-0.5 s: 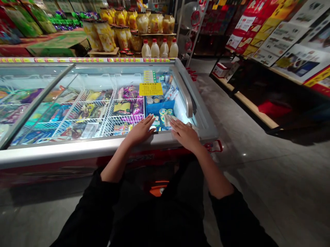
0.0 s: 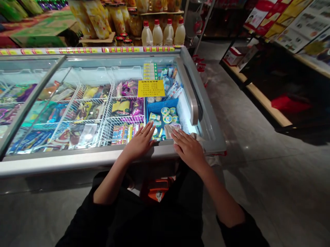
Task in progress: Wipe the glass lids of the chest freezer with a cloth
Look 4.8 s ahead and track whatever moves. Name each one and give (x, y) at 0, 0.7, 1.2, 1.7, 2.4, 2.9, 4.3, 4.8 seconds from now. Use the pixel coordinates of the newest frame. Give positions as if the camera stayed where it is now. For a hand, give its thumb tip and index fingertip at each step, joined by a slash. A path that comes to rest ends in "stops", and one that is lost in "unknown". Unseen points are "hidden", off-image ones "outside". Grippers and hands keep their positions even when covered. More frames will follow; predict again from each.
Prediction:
white cleaning cloth: (173, 131) (189, 128) (192, 128) (194, 132) (199, 127) (208, 135) (208, 120) (212, 129)
sliding glass freezer lid with yellow label: (111, 100) (111, 104) (113, 105) (115, 104) (118, 102) (119, 102) (127, 101) (125, 102)
left hand: (155, 140)/(158, 127) (155, 138)/(157, 126) (171, 138)/(177, 129) (180, 138)/(184, 128) (180, 137)/(183, 127) (182, 138)/(187, 130) (195, 136)/(202, 122) (194, 135)/(201, 123)
right hand: (176, 144)/(169, 134) (188, 136)/(184, 129) (194, 137)/(189, 129) (197, 138)/(192, 132) (201, 135)/(197, 128) (211, 141)/(211, 142) (211, 125)/(203, 114) (214, 132)/(207, 121)

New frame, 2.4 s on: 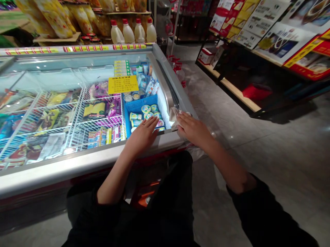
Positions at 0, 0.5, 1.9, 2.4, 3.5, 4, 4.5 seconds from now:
white cleaning cloth: (176, 117) (185, 123) (184, 109) (190, 118) (168, 138) (150, 139) (137, 142)
sliding glass freezer lid with yellow label: (77, 99) (78, 98) (86, 96) (85, 97) (77, 102) (74, 100) (74, 100)
left hand: (158, 130)/(161, 120) (159, 131)/(164, 122) (173, 127)/(177, 111) (171, 125)/(176, 113) (123, 146)/(125, 131) (114, 152)/(118, 137) (104, 157)/(105, 140)
right hand: (179, 125)/(174, 118) (189, 129)/(189, 130) (188, 114)/(179, 103) (191, 120)/(183, 110) (167, 142)/(160, 129) (150, 144)/(143, 132) (135, 147)/(129, 135)

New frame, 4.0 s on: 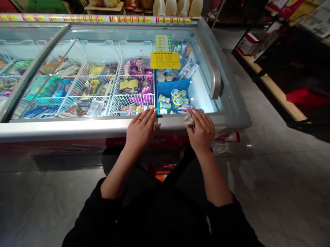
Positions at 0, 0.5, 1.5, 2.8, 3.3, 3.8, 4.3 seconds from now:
white cleaning cloth: (189, 117) (177, 117) (154, 126) (157, 116) (157, 112) (164, 110) (163, 108)
left hand: (155, 123)/(159, 110) (147, 124)/(149, 109) (129, 125)/(130, 110) stops
right hand: (188, 123)/(184, 110) (174, 122)/(170, 110) (158, 128)/(148, 115) (163, 112)/(154, 111) (163, 110)/(155, 110) (170, 110)/(159, 108) (168, 114)/(159, 108)

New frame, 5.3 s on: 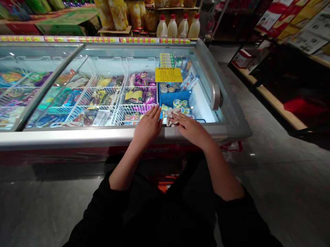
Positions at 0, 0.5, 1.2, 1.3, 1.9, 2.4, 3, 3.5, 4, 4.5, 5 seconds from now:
white cleaning cloth: (173, 117) (177, 116) (194, 115) (194, 113) (202, 115) (203, 115) (201, 112) (202, 111) (200, 110) stops
left hand: (161, 119)/(163, 107) (162, 119)/(163, 108) (162, 119)/(162, 108) (162, 119)/(162, 108) (169, 118)/(172, 108) (185, 120)/(191, 107) (184, 118)/(188, 105) (183, 119)/(186, 105) stops
right hand: (179, 124)/(168, 119) (181, 123)/(171, 117) (196, 120)/(188, 115) (196, 120)/(188, 113) (205, 122)/(197, 115) (206, 123)/(197, 115) (204, 121)/(197, 112) (202, 115)/(195, 109) (203, 111)/(195, 108) (202, 109)/(193, 106) (201, 107)/(193, 105)

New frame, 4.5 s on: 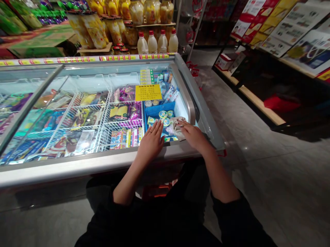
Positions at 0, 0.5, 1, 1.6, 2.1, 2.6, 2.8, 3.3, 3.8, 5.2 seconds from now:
white cleaning cloth: (178, 127) (177, 125) (179, 125) (172, 115) (174, 110) (173, 108) (175, 113) (173, 110) (173, 108) (177, 108)
left hand: (163, 136)/(164, 123) (163, 136)/(164, 123) (162, 136)/(164, 123) (163, 132)/(167, 121) (162, 109)/(166, 100) (161, 110)/(164, 102) (160, 110)/(163, 102) (161, 109)/(165, 101) (159, 107)/(164, 100) (177, 115)/(180, 107)
right hand: (180, 126)/(173, 122) (179, 124)/(173, 121) (181, 127)/(172, 122) (176, 119)/(168, 112) (176, 118)/(170, 110) (174, 114)/(169, 106) (174, 115)/(170, 112) (175, 113)/(168, 106) (174, 112)/(168, 104) (182, 92)/(175, 87)

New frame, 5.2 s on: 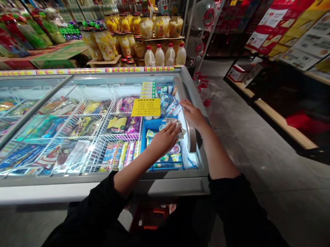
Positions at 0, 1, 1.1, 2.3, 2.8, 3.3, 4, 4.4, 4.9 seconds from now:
white cleaning cloth: (177, 128) (176, 115) (168, 110) (169, 112) (168, 111) (173, 112) (169, 101) stops
left hand: (176, 135)/(181, 126) (173, 121)/(178, 115) (171, 119)/(175, 112) (173, 117)/(174, 111) (169, 119)/(174, 111) (171, 118)/(176, 111) (170, 107)/(176, 101) stops
right hand: (184, 110)/(176, 103) (181, 110)/(176, 101) (181, 110)/(176, 100) (182, 110)/(176, 99) (180, 110)/(175, 99) (180, 102)/(178, 93) stops

